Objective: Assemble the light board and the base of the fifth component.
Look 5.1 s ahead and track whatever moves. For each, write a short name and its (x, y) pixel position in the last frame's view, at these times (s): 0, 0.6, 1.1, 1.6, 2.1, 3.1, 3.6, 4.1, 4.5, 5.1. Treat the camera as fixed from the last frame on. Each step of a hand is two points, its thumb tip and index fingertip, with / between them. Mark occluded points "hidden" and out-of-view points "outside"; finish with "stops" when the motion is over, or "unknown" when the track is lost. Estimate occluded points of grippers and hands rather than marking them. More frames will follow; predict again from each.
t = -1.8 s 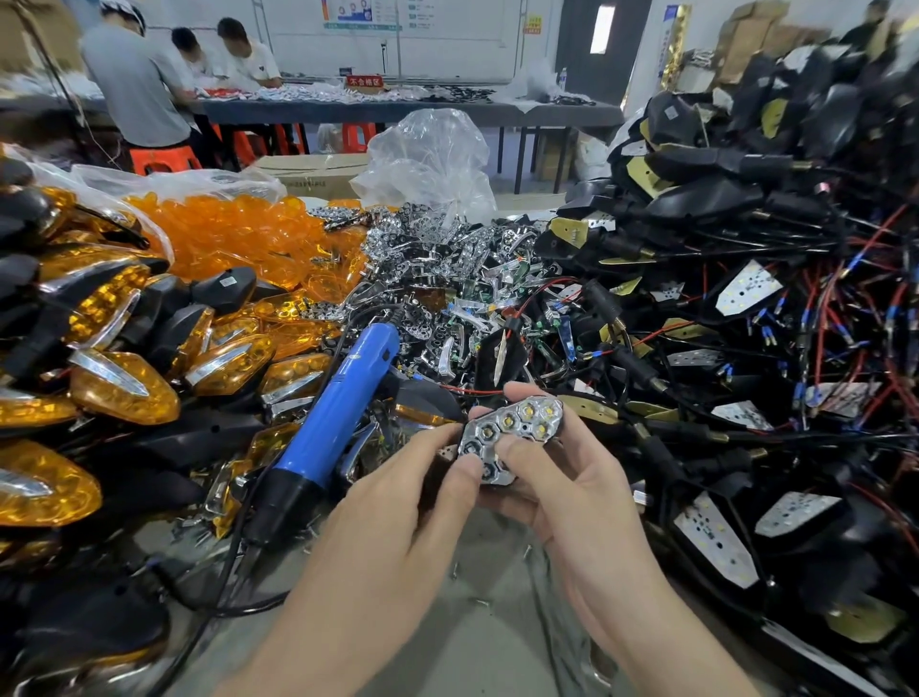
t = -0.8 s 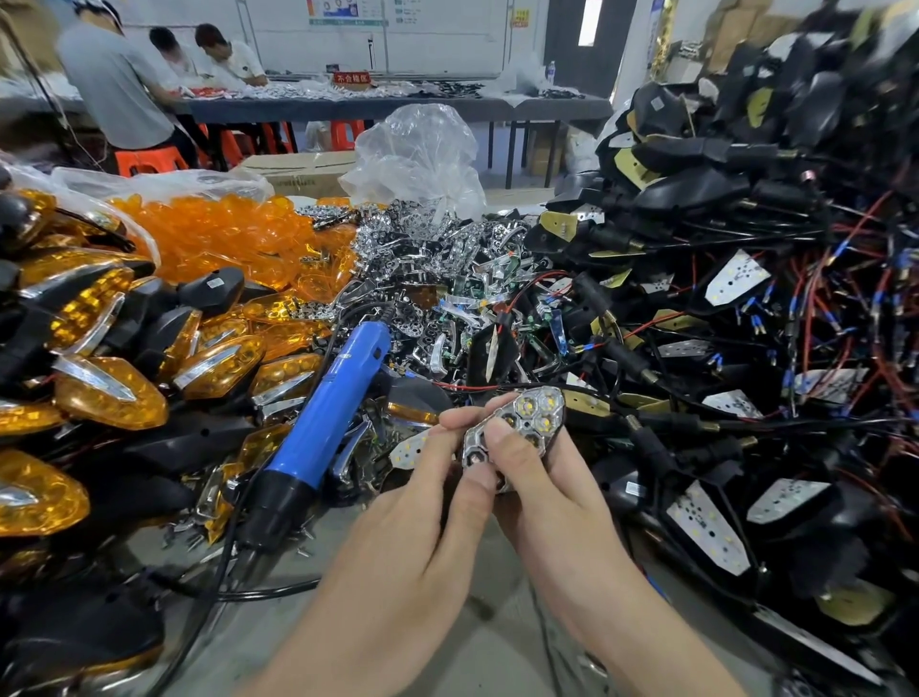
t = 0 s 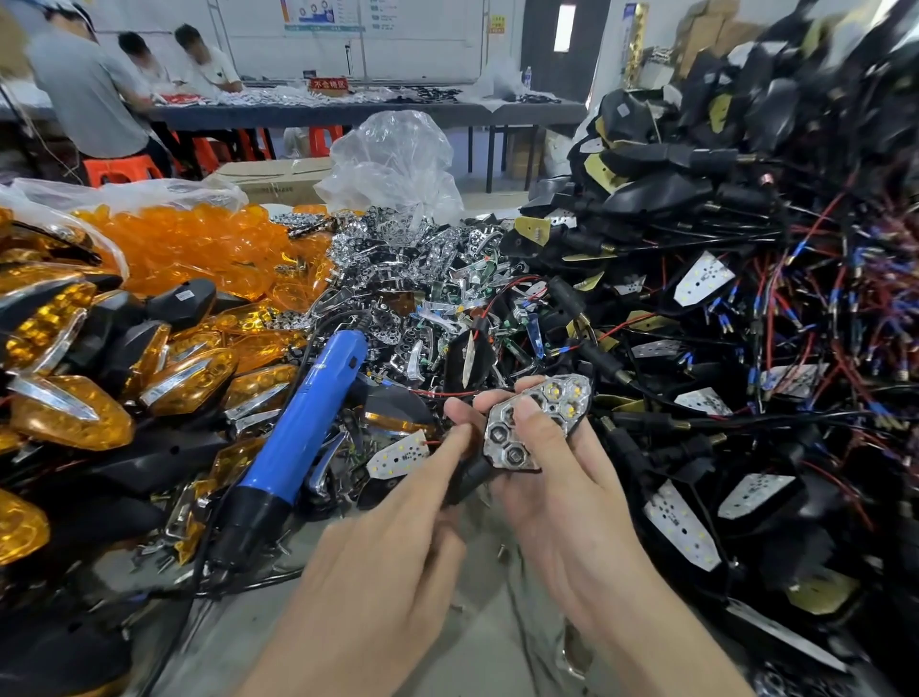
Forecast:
black lamp base with cable: (520, 443) (524, 437) (536, 431) (533, 433) (517, 441) (483, 479) (479, 480) (482, 480) (463, 480) (471, 489)
chrome LED light board: (534, 421) (538, 419) (558, 410) (554, 411) (530, 422) (481, 464) (477, 466) (480, 467) (464, 468) (472, 477)
left hand: (469, 538)/(500, 421) (439, 526)/(452, 432) (456, 527)/(465, 424) (435, 513)/(453, 506) (448, 508)/(475, 448) (468, 479)/(488, 484) (464, 471)/(490, 480) (479, 482)/(498, 478) (486, 483)/(488, 421) (470, 482)/(483, 429)
right hand: (515, 401)/(500, 395) (526, 402)/(513, 393) (538, 398)/(529, 377) (536, 398)/(530, 376) (508, 405)/(502, 398) (497, 403)/(462, 418) (491, 408)/(457, 420) (492, 410)/(460, 419) (463, 422)/(439, 451) (463, 426)/(446, 459)

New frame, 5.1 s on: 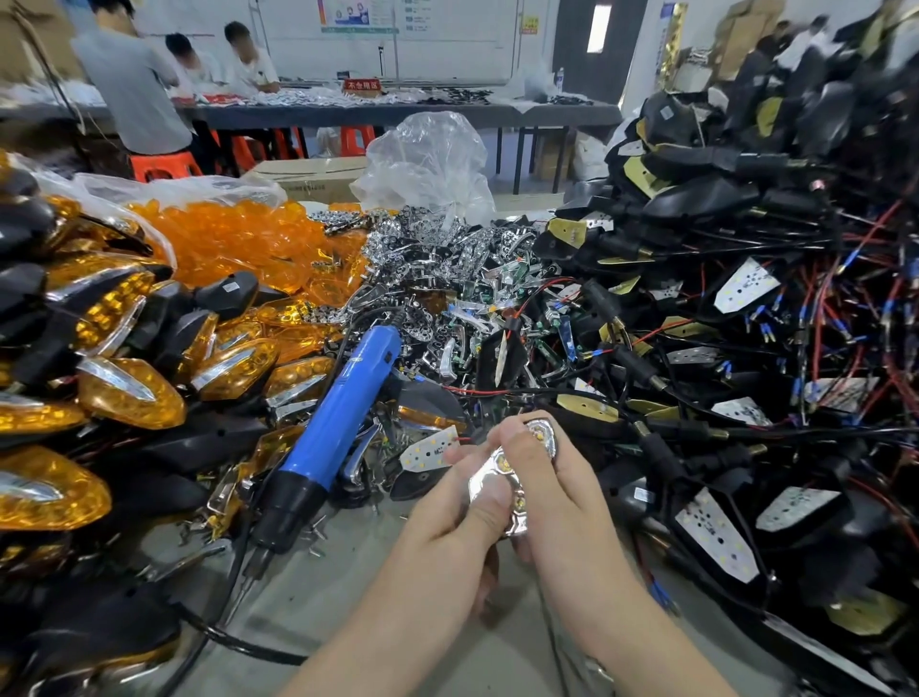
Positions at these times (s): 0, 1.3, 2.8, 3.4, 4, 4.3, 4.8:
black lamp base with cable: (508, 486) (515, 483) (630, 451) (541, 455) (548, 456) (546, 457) (533, 481)
chrome LED light board: (510, 474) (516, 468) (648, 434) (555, 438) (561, 436) (557, 441) (544, 458)
orange lampshade: hidden hidden hidden hidden hidden (379, 270) (467, 408)
left hand: (509, 479)/(524, 427) (535, 493)/(541, 493) (547, 549)/(525, 568) (363, 329)/(377, 321) (324, 338)/(300, 319) (406, 219)/(374, 236) (436, 366)/(448, 374)
right hand: (499, 424)/(482, 456) (513, 412)/(490, 447) (671, 371)/(651, 390) (552, 413)/(542, 390) (559, 414)/(549, 387) (543, 408)/(544, 391) (501, 417)/(503, 397)

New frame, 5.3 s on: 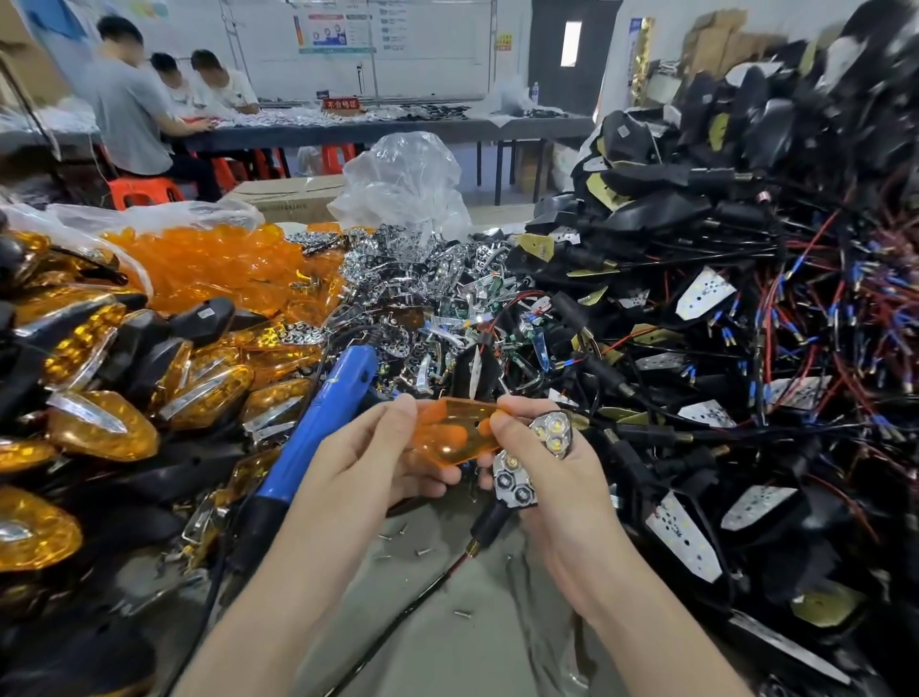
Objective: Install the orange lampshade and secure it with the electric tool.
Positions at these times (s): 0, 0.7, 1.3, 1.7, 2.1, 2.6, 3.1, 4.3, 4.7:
black lamp base with cable: (520, 477) (519, 465) (528, 460) (524, 464) (528, 467) (514, 472) (512, 467) (461, 453) (475, 509)
orange lampshade: (451, 431) (400, 437) (444, 469) (450, 468) (457, 469) (480, 470) (484, 465) (461, 476) (475, 505)
left hand: (414, 401)/(453, 410) (444, 475)/(428, 405) (488, 514)/(466, 437) (487, 519)/(469, 440) (488, 524)/(481, 440) (491, 520)/(500, 441) (495, 520)/(521, 443) (466, 478)/(464, 430) (469, 469)/(500, 475)
right hand: (484, 420)/(492, 409) (529, 413)/(506, 397) (525, 424)/(514, 409) (509, 432)/(499, 413) (507, 435)/(499, 418) (484, 438)/(467, 426) (475, 437)/(470, 427) (498, 441)/(462, 440) (469, 434)/(451, 464)

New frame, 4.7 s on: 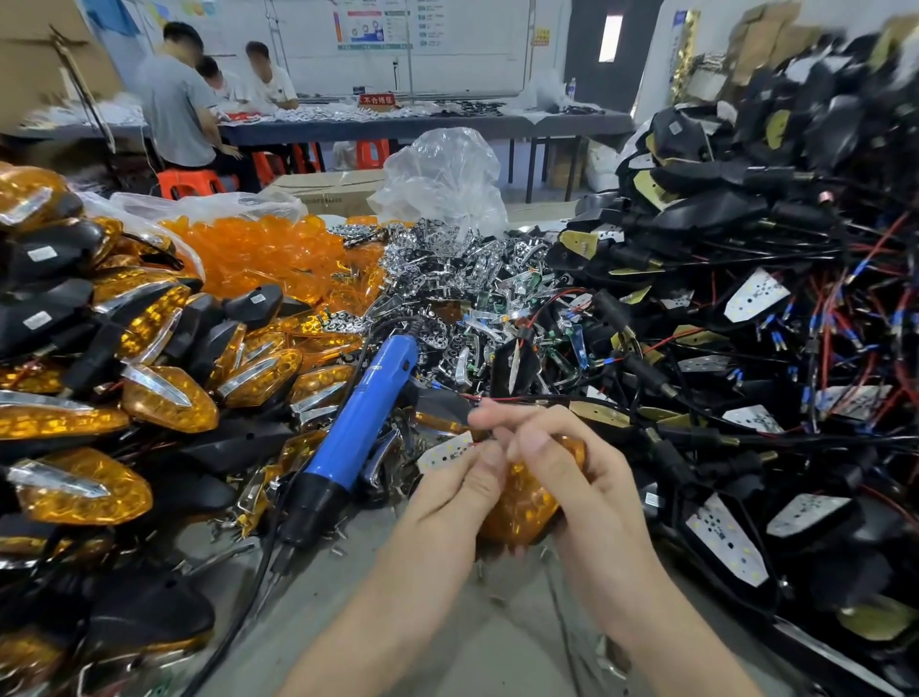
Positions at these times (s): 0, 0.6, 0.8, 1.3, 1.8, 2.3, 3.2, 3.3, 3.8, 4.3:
black lamp base with cable: (526, 496) hidden hidden hidden hidden (577, 464) (577, 474) (577, 473) (574, 471) (557, 478)
orange lampshade: (526, 492) hidden hidden hidden hidden (586, 442) (588, 451) (588, 450) (583, 449) (561, 454)
chrome trim strip: hidden hidden hidden hidden hidden hidden hidden hidden (421, 483) (385, 471)

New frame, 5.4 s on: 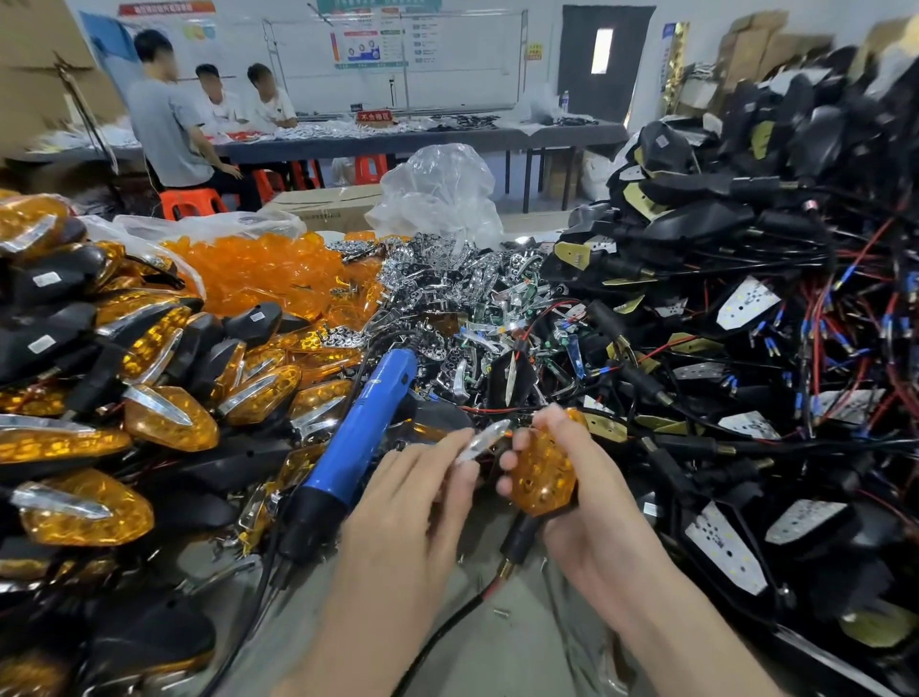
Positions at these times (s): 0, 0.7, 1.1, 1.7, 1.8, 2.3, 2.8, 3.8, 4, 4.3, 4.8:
black lamp base with cable: (541, 489) (537, 496) (544, 498) (555, 504) (554, 504) (535, 464) (602, 467) (536, 472) (527, 472) (528, 468) (542, 469)
orange lampshade: (546, 466) (530, 472) (541, 470) (552, 480) (552, 480) (508, 455) (580, 458) hidden hidden hidden (572, 472)
chrome trim strip: (482, 441) (514, 459) (524, 463) (539, 476) (540, 477) hidden hidden hidden hidden hidden hidden
small screw: hidden hidden hidden hidden hidden hidden hidden (464, 463) (497, 437) (516, 432) hidden
left hand: (470, 466)/(475, 433) (502, 488)/(513, 442) (512, 495)/(531, 458) (552, 547)/(531, 495) (551, 541)/(532, 494) (531, 516)/(523, 462) (482, 523)/(491, 516) (454, 479)/(470, 485) (485, 449)/(506, 431) (502, 439)/(521, 418) (400, 424)/(395, 374)
right hand: (528, 405)/(517, 425) (542, 413)/(518, 430) (557, 400)/(532, 429) (558, 404)/(549, 438) (558, 404)/(547, 436) (535, 417)/(513, 403) (602, 390)/(589, 405) (551, 406)/(510, 420) (550, 407)/(504, 422) (551, 412)/(496, 416) (566, 411)/(523, 423)

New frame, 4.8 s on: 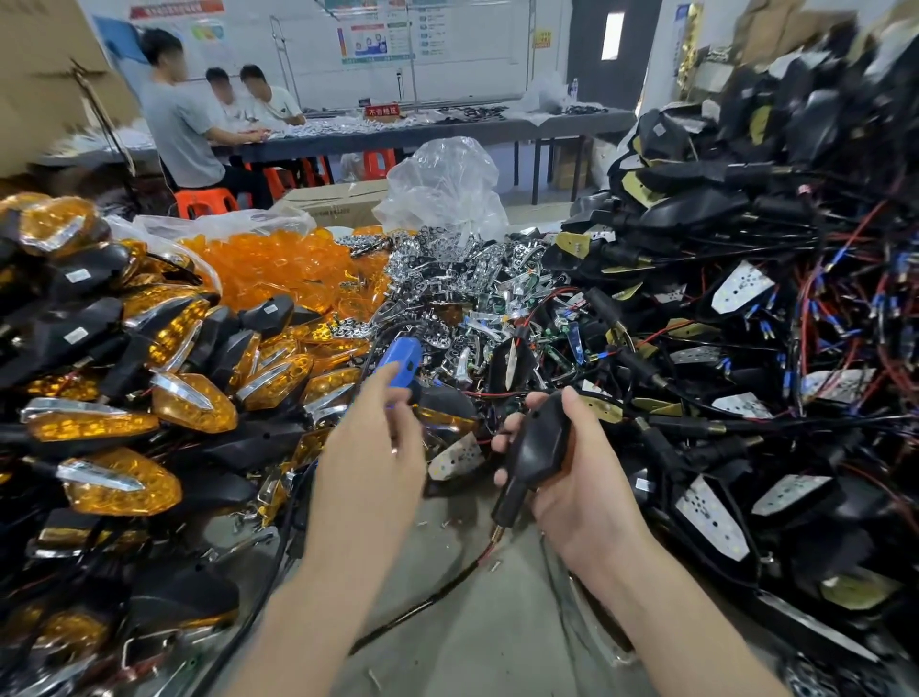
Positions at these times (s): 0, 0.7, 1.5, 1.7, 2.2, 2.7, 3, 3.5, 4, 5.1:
black lamp base with cable: (537, 446) (540, 444) (541, 453) (543, 454) (544, 450) (541, 454) (543, 450) (542, 447) (563, 436) outside
orange lampshade: (566, 448) (568, 448) hidden hidden hidden hidden hidden hidden hidden outside
blue electric screwdriver: (362, 424) (359, 412) (337, 308) (335, 313) (356, 324) (363, 333) (364, 351) (363, 362) (342, 369) (237, 474)
left hand: (404, 405)/(400, 359) (386, 390)/(345, 421) (359, 267)/(359, 264) (357, 277)/(358, 275) (384, 286)/(377, 291) (394, 296)/(385, 307) (387, 310)/(385, 322) (385, 319)/(378, 329) (327, 326)/(337, 329) outside
right hand: (559, 391)/(520, 404) (556, 389)/(522, 404) (538, 389)/(528, 412) (534, 394)/(527, 410) (542, 391)/(533, 410) (548, 403)/(534, 420) (558, 394)/(543, 418) (556, 394)/(541, 418) (581, 383)/(557, 403) outside

